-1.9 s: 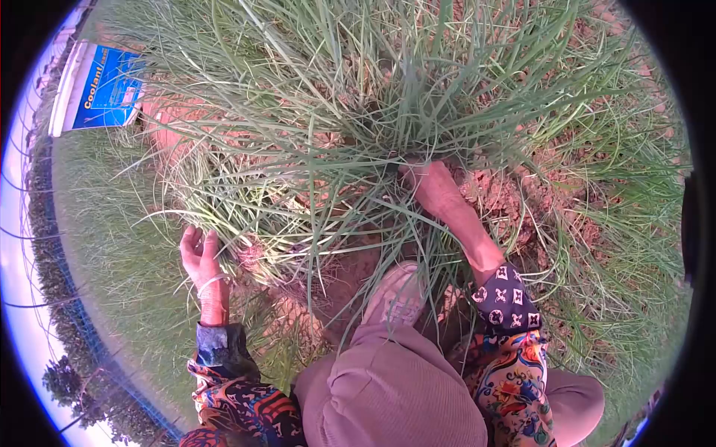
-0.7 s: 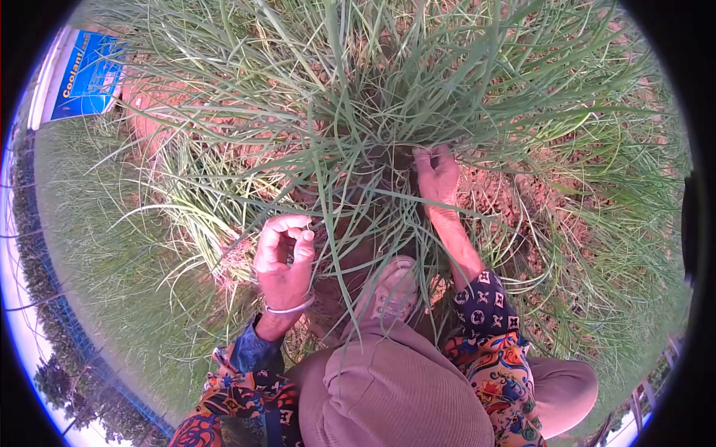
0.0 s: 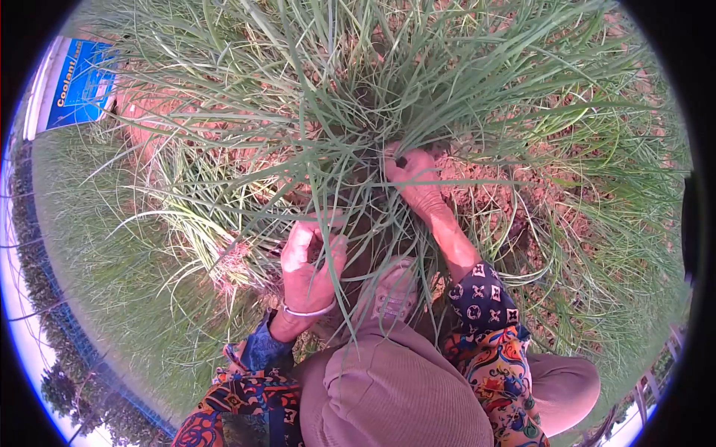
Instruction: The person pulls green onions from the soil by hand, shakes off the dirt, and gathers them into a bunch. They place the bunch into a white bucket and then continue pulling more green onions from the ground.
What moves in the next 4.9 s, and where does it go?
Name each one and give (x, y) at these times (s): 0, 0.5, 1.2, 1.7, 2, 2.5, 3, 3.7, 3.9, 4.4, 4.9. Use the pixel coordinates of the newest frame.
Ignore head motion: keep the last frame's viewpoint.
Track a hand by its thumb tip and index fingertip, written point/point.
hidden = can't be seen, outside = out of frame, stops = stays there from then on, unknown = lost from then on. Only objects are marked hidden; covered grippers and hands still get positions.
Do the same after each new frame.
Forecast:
small handful of green onions: hidden hidden hidden (405, 118) (348, 112) (257, 191) (169, 235) hidden hidden hidden hidden
left hand: (340, 241)/(335, 222) (375, 255)/(381, 233) (372, 258)/(378, 228) (349, 236)/(354, 208) (353, 245)/(361, 218) (331, 249)/(287, 182) (165, 233)/(176, 222) (381, 171)/(380, 141) (369, 181)/(364, 157) (366, 165)/(364, 140) (370, 204)/(363, 182)
right hand: (391, 158)/(390, 149) (388, 142)/(389, 134) (360, 134)/(368, 132) (383, 144)/(389, 136) (365, 150)/(365, 137) (324, 221)/(329, 206) (437, 157)/(439, 148) (421, 155)/(418, 139) (420, 136)/(418, 127) (452, 141)/(451, 140) (370, 153)/(357, 149)

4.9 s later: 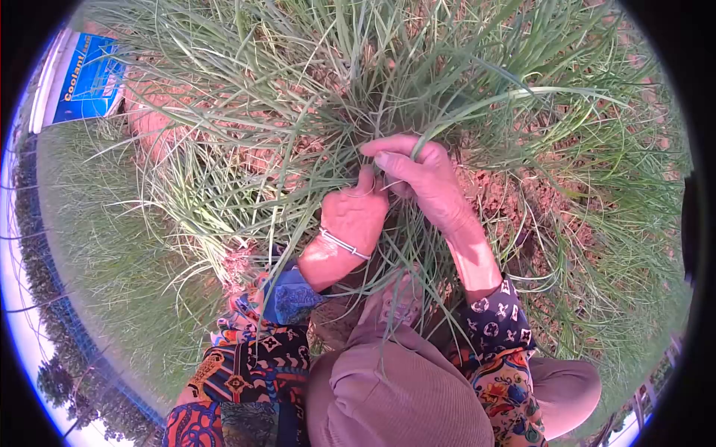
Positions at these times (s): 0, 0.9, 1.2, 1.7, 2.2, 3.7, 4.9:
bunch of green onions: (442, 125) (379, 107) (351, 119) (391, 106) (336, 104) (342, 158) (323, 161)
left hand: (379, 209)/(373, 187) (386, 227)/(380, 202) (387, 228)/(381, 202) (388, 228)/(383, 203) (387, 231)/(382, 206) (426, 180)/(442, 174) (400, 180)/(416, 181)
right hand: (383, 159)/(370, 155) (387, 108)/(384, 103) (370, 148)/(363, 141) (385, 122)/(383, 118) (355, 127)/(354, 120) (458, 184)/(452, 164) (454, 132)/(462, 131)

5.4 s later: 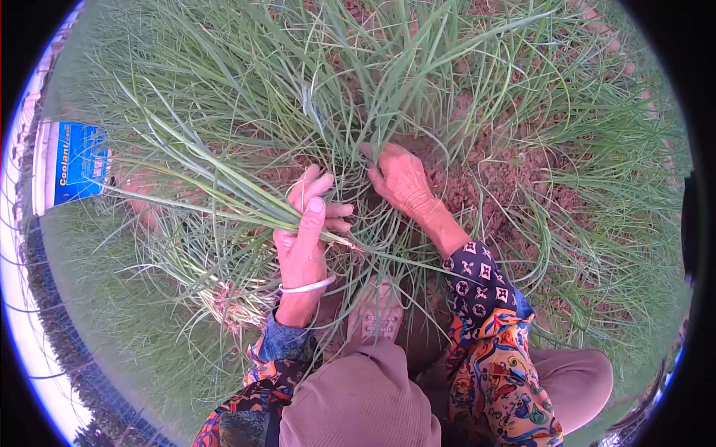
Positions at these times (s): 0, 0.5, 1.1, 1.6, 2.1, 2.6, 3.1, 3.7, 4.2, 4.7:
bunch of green onions: (252, 203) (252, 191) (248, 196) (242, 205) (244, 207) (244, 207) (246, 208) (243, 206) (244, 207) (228, 183)
left hand: (314, 198)/(323, 177) (306, 191)/(319, 175) (304, 201)/(319, 186) (296, 207)/(313, 194) (298, 209)/(318, 197) (299, 209)/(317, 197) (299, 210)/(319, 200) (298, 207)/(320, 197) (299, 209)/(320, 198) (285, 232)/(279, 178)
right hand: (375, 169)/(369, 145) (385, 145)/(387, 136) (393, 130)/(400, 122) (374, 130)/(377, 125) (363, 112)/(376, 112) (348, 121)/(361, 115) (351, 110)/(358, 108) (354, 108)/(365, 104) (342, 107)/(349, 98) (299, 199)/(312, 182)

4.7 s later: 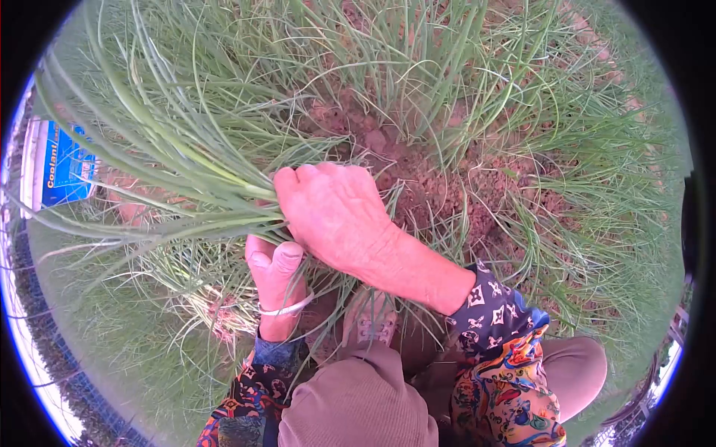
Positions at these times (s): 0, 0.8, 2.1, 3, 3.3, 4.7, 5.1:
bunch of green onions: (224, 190) (194, 249) (218, 235) (245, 212) (235, 220) (236, 216) (233, 211)
left hand: (281, 238)/(273, 186) (236, 257)/(246, 238) (260, 236)/(271, 226) (306, 230)/(296, 200) (268, 227)/(279, 207) (285, 226)/(286, 207) (287, 231)/(289, 211)
right hand: (292, 206)/(304, 190) (415, 136)/(418, 135) (417, 157)/(420, 155) (380, 136)/(388, 134) (315, 239)/(315, 209) (486, 129)/(488, 128) (486, 118)/(488, 117)

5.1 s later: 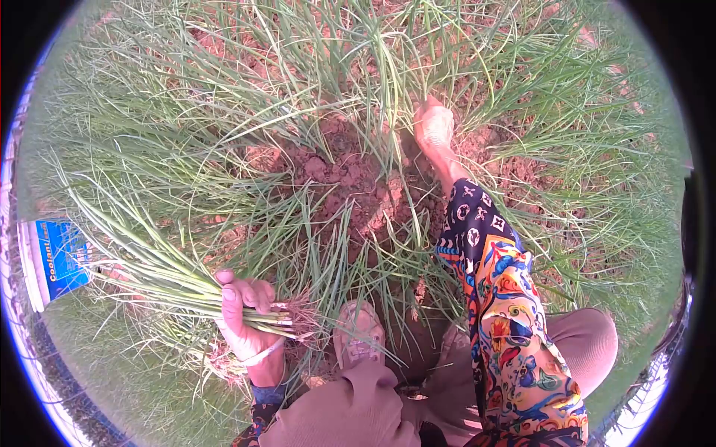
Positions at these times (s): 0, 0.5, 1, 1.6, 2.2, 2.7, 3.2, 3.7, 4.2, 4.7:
bunch of green onions: (179, 285) (190, 281) (157, 318) (161, 303) (156, 299) (155, 299) (154, 303) (162, 309) (134, 370) (174, 366)
left hand: (223, 291)/(226, 271) (226, 310)/(226, 268) (181, 315)/(185, 303) (190, 305)/(193, 295) (185, 306)/(188, 290) (189, 303)/(192, 287) (188, 308)/(192, 292) (201, 321)/(195, 285) (159, 379)/(153, 346) (192, 368)/(192, 369)
right hand: (420, 107)/(423, 104) (251, 266)/(260, 254) (347, 135)/(350, 136) (332, 105)/(336, 107) (314, 90)/(322, 91) (312, 84)/(314, 84) (292, 91)/(295, 90) (169, 223)/(184, 209) (205, 384)/(174, 347) (202, 387)/(191, 375)

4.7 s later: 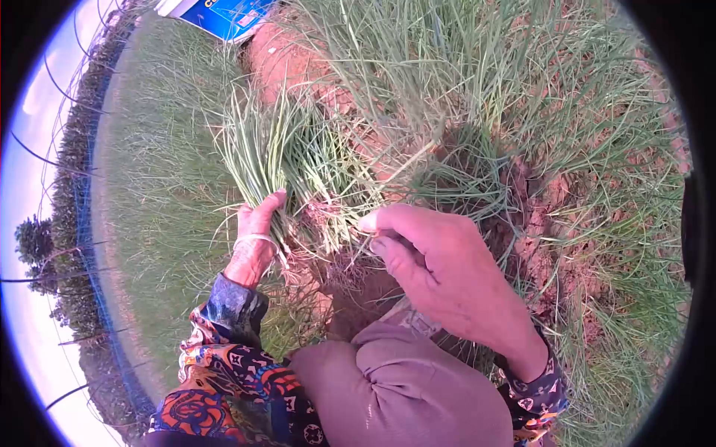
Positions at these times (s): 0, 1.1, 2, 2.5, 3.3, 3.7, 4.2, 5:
large bundle of green onions: (324, 190) (310, 196) (347, 189) (345, 200) (351, 192) (356, 195) (208, 226) (30, 268)
left hand: (277, 193)/(270, 193) (302, 229)/(303, 230) (366, 247)/(343, 226) (314, 218)/(316, 223) (347, 227)/(352, 222) (327, 220)/(340, 224) (176, 278)/(207, 274) (29, 335)/(50, 322)
right hand: (388, 242)/(375, 217) (339, 204)/(369, 181) (375, 201)/(378, 203) (367, 184)/(368, 187) (362, 224)/(361, 224) (358, 231)/(360, 241) (149, 332)/(224, 337) unknown

